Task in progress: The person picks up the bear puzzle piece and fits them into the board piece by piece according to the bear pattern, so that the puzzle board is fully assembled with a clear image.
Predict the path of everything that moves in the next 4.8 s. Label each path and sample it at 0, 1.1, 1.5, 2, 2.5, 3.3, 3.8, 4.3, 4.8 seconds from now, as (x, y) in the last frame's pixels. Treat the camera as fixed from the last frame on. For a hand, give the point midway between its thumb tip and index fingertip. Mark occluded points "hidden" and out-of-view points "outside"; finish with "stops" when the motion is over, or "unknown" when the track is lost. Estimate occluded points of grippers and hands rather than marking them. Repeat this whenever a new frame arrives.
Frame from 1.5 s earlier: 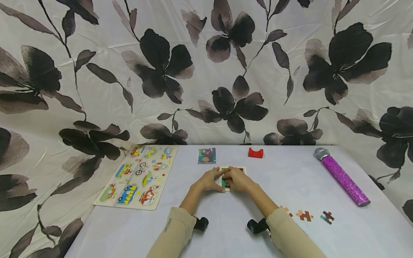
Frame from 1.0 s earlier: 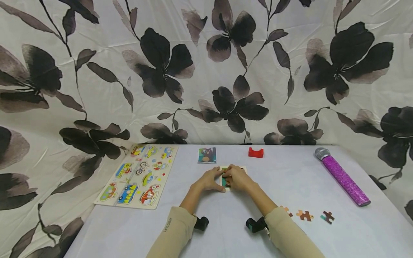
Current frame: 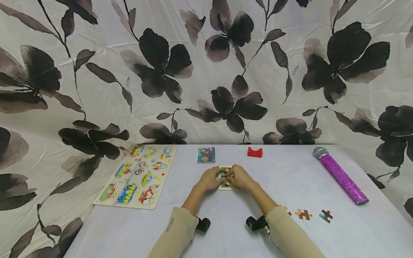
right hand: (220, 177) (218, 177) (217, 175) (219, 176) (220, 175) (220, 176) (220, 176) (219, 174) (231, 177)

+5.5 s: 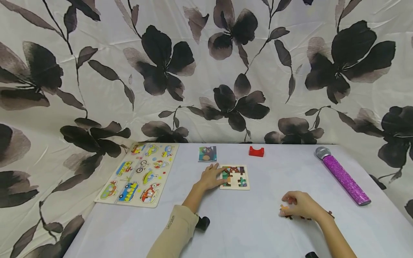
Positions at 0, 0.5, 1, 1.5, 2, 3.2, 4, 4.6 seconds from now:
orange and dark brown jigsaw piece: (286, 211) (287, 208) (279, 190) (266, 164) (256, 160) (233, 181) stops
right hand: (273, 205) (278, 209) (269, 187) (257, 163) (252, 161) (229, 179) (224, 184) (224, 185)

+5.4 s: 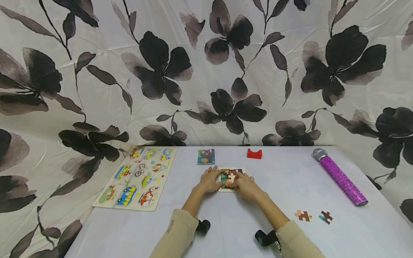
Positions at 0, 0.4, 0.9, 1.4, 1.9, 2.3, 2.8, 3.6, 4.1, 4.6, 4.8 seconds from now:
left hand: (218, 175) (217, 174) (222, 179) (228, 184) (227, 185) (229, 185) stops
right hand: (224, 186) (226, 188) (227, 185) (233, 184) stops

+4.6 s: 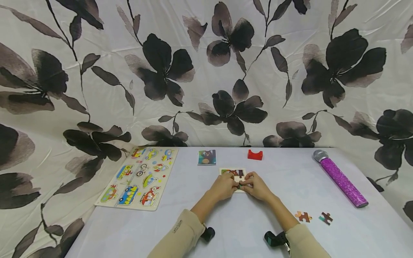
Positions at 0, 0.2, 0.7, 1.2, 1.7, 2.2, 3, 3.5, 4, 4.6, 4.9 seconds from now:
left hand: (232, 186) (232, 187) (233, 186) (233, 187) (233, 186) (231, 189) (230, 192) (228, 189) (224, 177) stops
right hand: (234, 185) (234, 185) (234, 185) (235, 183) (235, 183) (235, 184) (236, 184) (236, 185) (236, 185) (239, 184) (258, 186)

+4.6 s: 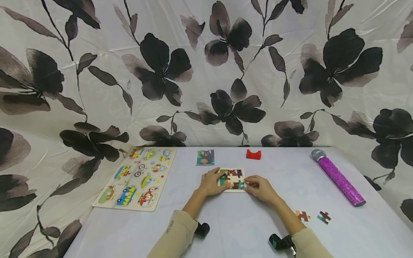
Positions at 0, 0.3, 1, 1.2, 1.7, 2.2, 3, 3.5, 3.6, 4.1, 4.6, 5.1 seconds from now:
dark brown and teal jigsaw piece: (324, 217) (324, 217) (325, 215) (325, 217) (318, 204) (290, 186) (261, 166) (254, 161) (252, 161) (249, 162) (246, 163) (240, 171)
right hand: (238, 183) (257, 186) (309, 210) (310, 214) (301, 200) (275, 181) (255, 164) (247, 160) (246, 159) (242, 158) (241, 159) (235, 168)

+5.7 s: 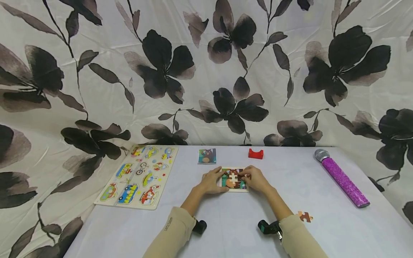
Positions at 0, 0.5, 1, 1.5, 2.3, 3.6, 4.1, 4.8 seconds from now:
reddish brown and peach jigsaw piece: (305, 216) (305, 216) (305, 216) (305, 216) (305, 216) (277, 171) (262, 163) (250, 165)
right hand: (234, 175) (234, 178) (237, 179) (248, 182) (295, 211) (269, 168) (257, 163) (244, 160)

